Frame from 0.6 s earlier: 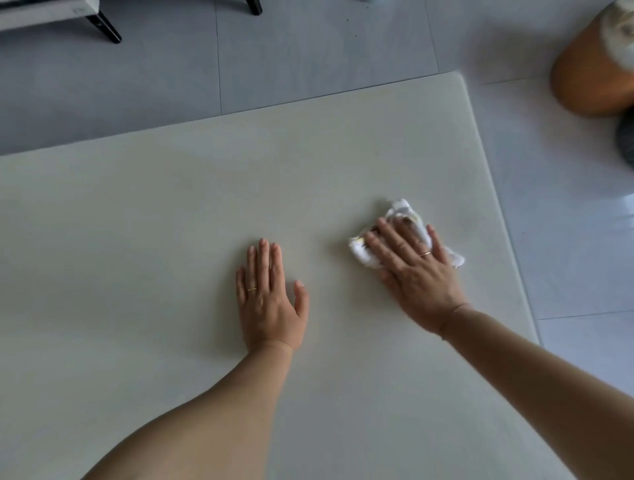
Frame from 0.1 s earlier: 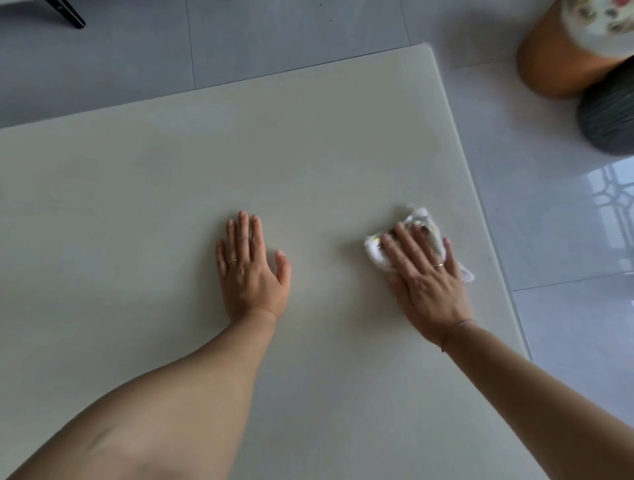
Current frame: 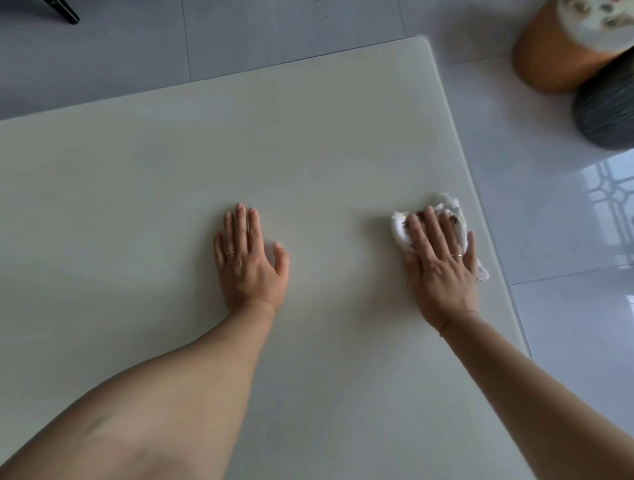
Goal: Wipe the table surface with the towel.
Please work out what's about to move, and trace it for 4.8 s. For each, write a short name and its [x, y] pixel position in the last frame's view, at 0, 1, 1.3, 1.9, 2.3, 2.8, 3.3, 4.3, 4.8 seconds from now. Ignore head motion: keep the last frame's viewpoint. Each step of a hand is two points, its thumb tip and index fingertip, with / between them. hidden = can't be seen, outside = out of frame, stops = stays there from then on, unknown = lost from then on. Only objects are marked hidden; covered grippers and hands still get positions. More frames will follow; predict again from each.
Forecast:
white floral towel: [434, 233] [488, 378] [502, 415] [559, 471] [510, 347] [488, 326] [472, 290] [461, 215] [449, 166]
left hand: [274, 244]/[249, 213] [271, 241]/[247, 210] [329, 300]/[294, 270] [393, 346]/[366, 310] [394, 348]/[367, 310] [394, 348]/[366, 311] [394, 349]/[367, 312] [376, 194]/[350, 161] [374, 186]/[347, 156]
right hand: [411, 247]/[416, 214] [455, 393]/[467, 351] [479, 447]/[477, 401] outside/[538, 445] [480, 361]/[484, 325] [466, 353]/[456, 314] [445, 314]/[442, 275] [437, 233]/[441, 198] [426, 186]/[429, 152]

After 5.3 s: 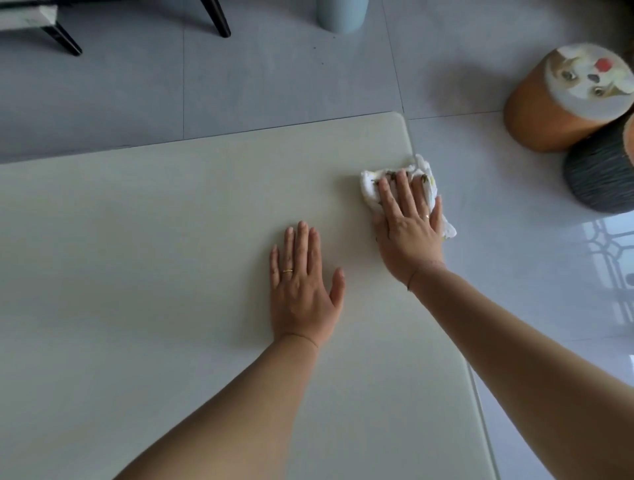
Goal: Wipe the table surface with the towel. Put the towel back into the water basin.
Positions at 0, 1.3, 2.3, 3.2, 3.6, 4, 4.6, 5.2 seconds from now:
white floral towel: [403, 194] [433, 302] outside outside hidden hidden hidden hidden
left hand: [334, 268]/[309, 231] [334, 270]/[310, 232] outside outside unknown
right hand: [380, 211]/[385, 176] [409, 327]/[414, 284] outside outside unknown

